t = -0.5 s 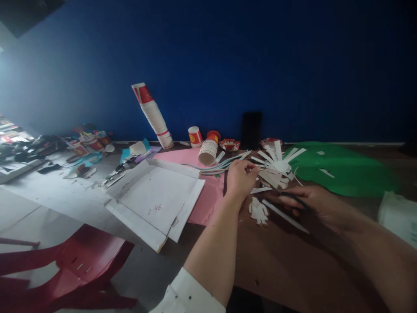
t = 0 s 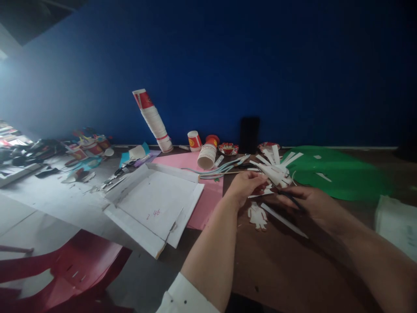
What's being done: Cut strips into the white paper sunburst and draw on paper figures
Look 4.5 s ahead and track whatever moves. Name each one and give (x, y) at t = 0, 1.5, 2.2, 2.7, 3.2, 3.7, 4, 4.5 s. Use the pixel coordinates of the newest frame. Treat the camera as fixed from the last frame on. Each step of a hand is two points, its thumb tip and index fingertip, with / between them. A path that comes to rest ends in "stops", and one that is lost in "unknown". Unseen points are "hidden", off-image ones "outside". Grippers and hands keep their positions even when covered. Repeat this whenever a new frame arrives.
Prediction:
white paper doll cutout: (272, 179) (268, 180) (265, 172) stops
left hand: (270, 175)/(264, 180) (272, 177)/(264, 180) (263, 171)/(258, 175) (262, 170)/(257, 174) (259, 173)/(257, 174) (264, 171)/(257, 175) stops
right hand: (274, 197)/(275, 201) (277, 194)/(284, 207) (275, 197)/(273, 202) (277, 194)/(274, 201) (275, 194)/(274, 202) (276, 193)/(279, 205) stops

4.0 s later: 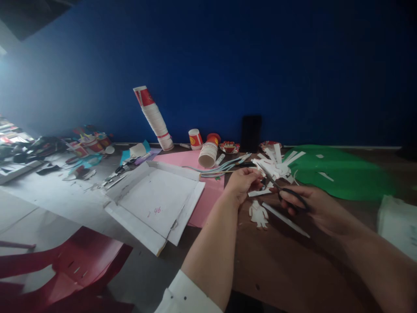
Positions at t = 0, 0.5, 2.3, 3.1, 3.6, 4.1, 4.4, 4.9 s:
black-handled scissors: (279, 190) (280, 190) hidden (281, 191) (281, 190) (279, 191) (279, 190) (272, 176)
left hand: (266, 170)/(259, 174) (266, 169)/(259, 174) (271, 173)/(262, 177) (269, 173)/(263, 177) (271, 173)/(263, 177) (269, 174)/(262, 179) (272, 175)/(262, 180) (265, 164)/(260, 167)

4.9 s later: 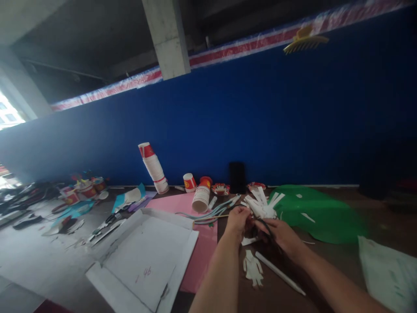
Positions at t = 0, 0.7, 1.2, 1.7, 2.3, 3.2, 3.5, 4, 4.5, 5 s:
white paper doll cutout: (255, 211) (253, 209) (253, 209) (252, 208) (252, 209) (252, 208) (252, 208) (252, 207) (251, 206) (239, 200)
left hand: (252, 208)/(248, 211) (252, 204)/(247, 210) (253, 204)/(247, 210) (252, 204)/(246, 210) (251, 205)/(247, 210) (253, 205)/(247, 210) (252, 205)/(247, 210) (252, 205)/(247, 210) (250, 205)/(246, 210) (237, 201)/(235, 204)
right hand: (254, 222)/(259, 233) (256, 217)/(257, 225) (256, 217)/(260, 228) (256, 218)/(260, 228) (257, 218)/(261, 229) (257, 219)/(261, 229) (256, 218)/(264, 230) (255, 219)/(265, 231) (253, 222)/(257, 230) (256, 231)/(256, 229)

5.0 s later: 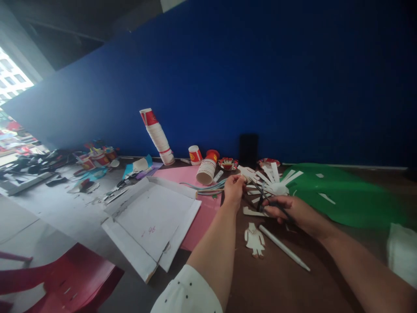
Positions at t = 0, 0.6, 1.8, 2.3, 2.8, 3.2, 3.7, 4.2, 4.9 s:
black-handled scissors: (266, 199) (286, 185) (285, 188) (285, 189) (285, 190) (285, 189) (286, 188) stops
white paper doll cutout: (248, 175) (276, 193) (274, 194) (275, 195) (276, 198) (274, 198) (273, 196) stops
left hand: (245, 176)/(242, 179) (271, 191)/(265, 193) (268, 191)/(268, 191) (269, 192)/(269, 191) (267, 193)/(273, 193) (264, 190)/(269, 190) (262, 188)/(263, 190) (261, 184)/(262, 183) (270, 193)/(269, 193)
right hand: (263, 206)/(263, 205) (273, 192)/(277, 183) (271, 190)/(276, 183) (272, 193)/(276, 184) (275, 197)/(276, 187) (274, 198)/(277, 189) (275, 196)/(278, 187) (274, 194)/(279, 185) (275, 193)/(279, 184)

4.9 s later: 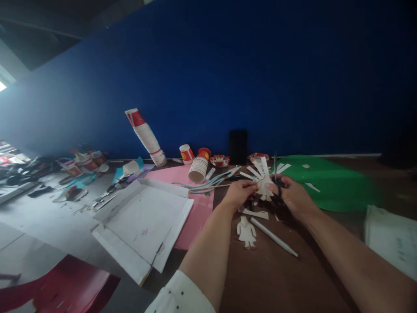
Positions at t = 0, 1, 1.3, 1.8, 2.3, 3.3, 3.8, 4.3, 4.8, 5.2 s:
white paper doll cutout: (265, 187) (261, 181) stops
left hand: (260, 186)/(259, 186) (257, 182)/(254, 182) (255, 183)/(254, 184) (256, 182)/(253, 185) (255, 181)/(252, 185) (257, 186)/(253, 184) (254, 183)/(250, 184) (255, 186)/(253, 186) stops

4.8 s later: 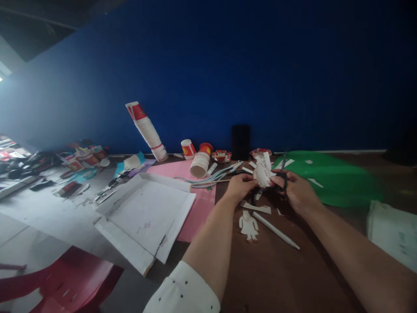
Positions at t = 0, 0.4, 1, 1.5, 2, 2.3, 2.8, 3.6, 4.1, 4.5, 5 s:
black-handled scissors: (283, 173) (284, 173) (283, 173) (283, 172) (281, 174) (282, 172) (300, 183) (306, 198) stops
white paper doll cutout: (263, 174) (262, 174) (262, 174) (261, 173) (261, 174) (258, 172) (244, 168) (247, 170) (271, 203) (271, 212) (272, 215)
white pen: (276, 230) (276, 230) (276, 230) (276, 230) (276, 230) (276, 230) (276, 230) (273, 228) (315, 209) (307, 217) (306, 219)
left hand: (258, 182)/(256, 181) (258, 182)/(256, 181) (257, 180)/(255, 181) (256, 180)/(255, 181) (258, 181)/(256, 181) (253, 177)/(252, 179) (243, 174)/(244, 175) (246, 177)/(246, 177) (265, 208)/(264, 214) (264, 219)/(263, 222) (265, 222)/(263, 225)
right hand: (269, 176)/(272, 172) (270, 176)/(271, 171) (269, 176)/(271, 171) (269, 177)/(273, 170) (266, 178)/(269, 172) (269, 173)/(273, 172) (304, 188)/(311, 186) (280, 232)/(273, 228) (304, 208)/(304, 213) (292, 221)/(291, 221) (291, 222)/(288, 224)

